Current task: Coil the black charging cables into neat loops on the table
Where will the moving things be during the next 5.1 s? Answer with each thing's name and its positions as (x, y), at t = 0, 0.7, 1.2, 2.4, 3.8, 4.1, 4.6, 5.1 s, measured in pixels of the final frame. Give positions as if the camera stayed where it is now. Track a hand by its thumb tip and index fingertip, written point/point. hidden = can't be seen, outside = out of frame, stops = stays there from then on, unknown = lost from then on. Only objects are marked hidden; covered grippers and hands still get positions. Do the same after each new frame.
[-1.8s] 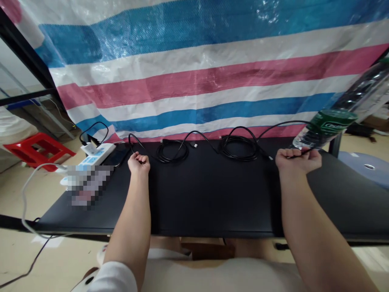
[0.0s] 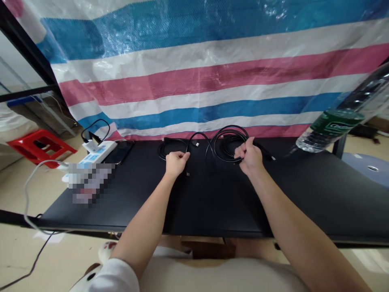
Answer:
black charging cable: (222, 142) (210, 155) (209, 157) (171, 144) (174, 150) stops
black charging cable: (239, 148) (239, 148) (239, 148) (239, 148) (239, 148) (242, 147) (246, 140) (237, 140)
left hand: (189, 152)/(186, 161) (196, 157)/(188, 155) (202, 153)/(194, 156) (165, 150)/(157, 142) (178, 155)/(174, 150) (178, 157)/(182, 156) (181, 157)/(183, 155) (205, 161)/(195, 143)
right hand: (247, 134)/(243, 149) (221, 146)/(223, 156) (213, 156)/(223, 162) unknown

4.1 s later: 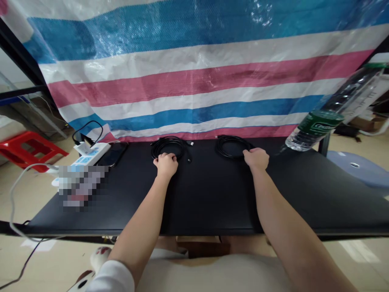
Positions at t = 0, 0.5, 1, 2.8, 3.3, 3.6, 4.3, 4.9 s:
black charging cable: (234, 147) (238, 140) (229, 140) (211, 142) (204, 142) (209, 144) (221, 140) (209, 145)
left hand: (174, 158)/(177, 157) (176, 158)/(178, 156) (200, 161)/(190, 144) (126, 153)/(127, 156) (154, 142)/(156, 144) (153, 138)/(155, 144) (170, 145)/(169, 150) (181, 150)/(178, 157)
right hand: (242, 150)/(245, 151) (255, 139)/(250, 143) (239, 140)/(237, 139) unknown

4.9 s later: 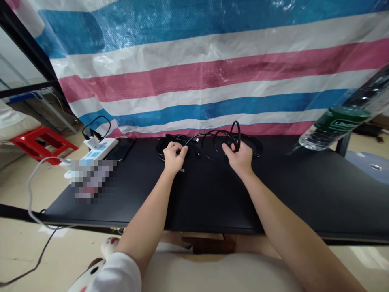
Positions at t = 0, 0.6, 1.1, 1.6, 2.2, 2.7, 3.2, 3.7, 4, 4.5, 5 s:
black charging cable: (218, 142) (208, 146) (190, 143) (174, 145) stops
left hand: (188, 146)/(184, 154) (196, 146)/(190, 147) (176, 138)/(170, 137) (166, 149)/(159, 141) (179, 155)/(183, 153) (179, 151)/(179, 147) (178, 149)/(182, 145) (184, 154)/(186, 147) (186, 154)/(183, 144) stops
right hand: (220, 145)/(231, 151) (217, 145)/(223, 156) (199, 149)/(201, 154) (183, 141)/(184, 146) (196, 140)/(197, 140) (239, 148)/(237, 147) (244, 148)/(246, 145) (247, 147)/(250, 145) (247, 149)/(257, 149) (247, 153)/(257, 150) (250, 157)/(258, 149)

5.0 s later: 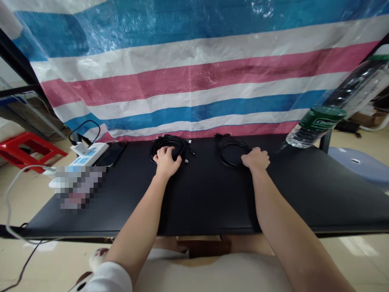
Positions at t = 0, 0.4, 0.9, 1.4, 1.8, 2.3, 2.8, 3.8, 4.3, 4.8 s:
black charging cable: (234, 152) (231, 157) (231, 158) (231, 156) (231, 156) (226, 152) (220, 150) (208, 140) (209, 150) (204, 141)
left hand: (178, 157)/(175, 149) (178, 157)/(176, 150) (179, 157)/(177, 150) (179, 157)/(177, 150) (178, 157)/(177, 150) (189, 156)/(182, 141) (180, 146)/(176, 160) (135, 138)/(137, 144) (119, 149)/(120, 155) unknown
right hand: (242, 157)/(249, 150) (242, 158)/(243, 150) (242, 150)/(244, 151) (243, 152)/(243, 151) (246, 144)/(246, 146) (234, 139)/(233, 140) (274, 132)/(251, 134) unknown

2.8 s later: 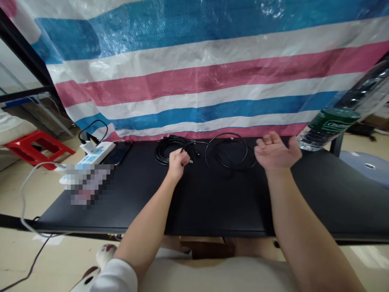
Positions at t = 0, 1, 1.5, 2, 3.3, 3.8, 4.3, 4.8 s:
black charging cable: (226, 151) (213, 141) (214, 150) (209, 142) (216, 138) (228, 139) (237, 139) (232, 142)
left hand: (185, 146)/(181, 160) (142, 138)/(144, 143) (126, 148)/(127, 154) unknown

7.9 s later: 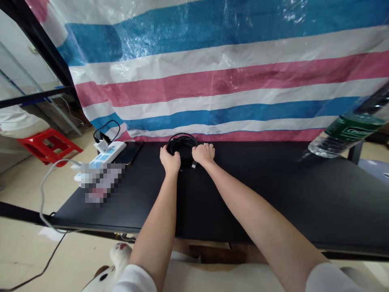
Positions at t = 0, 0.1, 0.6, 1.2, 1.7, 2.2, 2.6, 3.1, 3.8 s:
black charging cable: hidden hidden (188, 151) (243, 154) hidden hidden hidden hidden hidden
black charging cable: (182, 149) (181, 150) (188, 151) (242, 152) (244, 152) (244, 152) (245, 152) (250, 147) (236, 145)
black charging cable: hidden hidden (188, 154) (242, 155) stops
left hand: (176, 152)/(168, 143) (174, 154)/(168, 147) (164, 152)/(164, 150) (172, 155)/(174, 154) (181, 153)/(181, 154) (190, 152)/(189, 153) (193, 155)/(194, 156) (217, 160)/(211, 149) (197, 142)/(196, 151)
right hand: (193, 146)/(196, 149) (194, 146)/(198, 143) (186, 168)/(191, 162) (246, 167)/(245, 164) (274, 150)/(270, 151) (258, 150)/(260, 152) (263, 149)/(263, 151) (272, 142)/(269, 144) (276, 145)/(269, 149)

